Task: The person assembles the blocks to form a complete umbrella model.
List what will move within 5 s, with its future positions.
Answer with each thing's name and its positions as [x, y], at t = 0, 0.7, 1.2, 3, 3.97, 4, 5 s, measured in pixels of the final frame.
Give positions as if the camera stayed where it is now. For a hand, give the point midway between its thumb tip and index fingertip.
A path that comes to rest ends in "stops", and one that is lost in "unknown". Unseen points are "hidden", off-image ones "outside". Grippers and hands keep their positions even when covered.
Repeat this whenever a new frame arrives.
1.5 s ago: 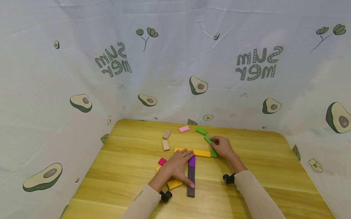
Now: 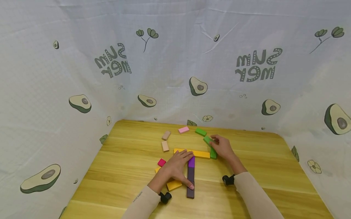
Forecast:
right hand: [217, 140] [212, 137] [209, 135] [207, 140] [210, 141] [211, 141] unknown

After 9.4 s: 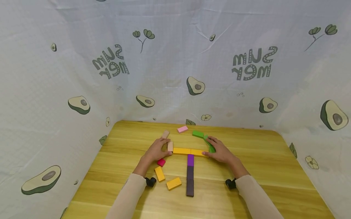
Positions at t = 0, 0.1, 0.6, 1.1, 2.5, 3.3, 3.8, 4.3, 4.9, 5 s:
beige wooden block: [166, 134] [166, 134] [166, 134] [166, 135] [167, 134] [176, 137] stops
left hand: [177, 147] [177, 145] [173, 137] [170, 134] [172, 135] [181, 138] stops

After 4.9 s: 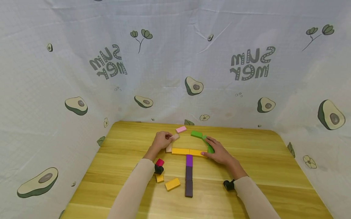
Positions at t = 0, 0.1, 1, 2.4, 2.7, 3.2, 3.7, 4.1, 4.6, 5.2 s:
left hand: [179, 138] [179, 138] [183, 132] [189, 134] [188, 135] [189, 135] [192, 138] [192, 145] stops

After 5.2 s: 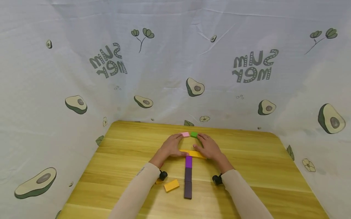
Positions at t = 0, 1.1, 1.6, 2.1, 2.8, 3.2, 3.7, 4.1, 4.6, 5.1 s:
yellow block: [172, 186] [172, 186] [172, 186] [172, 186] [172, 186] [172, 186] [172, 186] [173, 185] [173, 184] [174, 192]
left hand: [192, 145] [193, 146] [193, 146] [193, 146] [184, 155] [184, 170] [185, 186] [183, 188] [183, 187] [185, 195]
right hand: [202, 141] [208, 143] [208, 144] [209, 144] [209, 157] [202, 169] [195, 176] [195, 177] unknown

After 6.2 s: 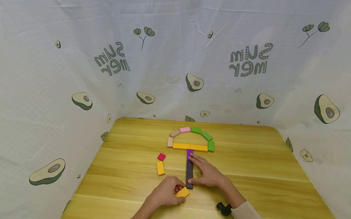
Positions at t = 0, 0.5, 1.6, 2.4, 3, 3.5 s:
left hand: [192, 197] [192, 197] [194, 196] [171, 169] [168, 169] [170, 173]

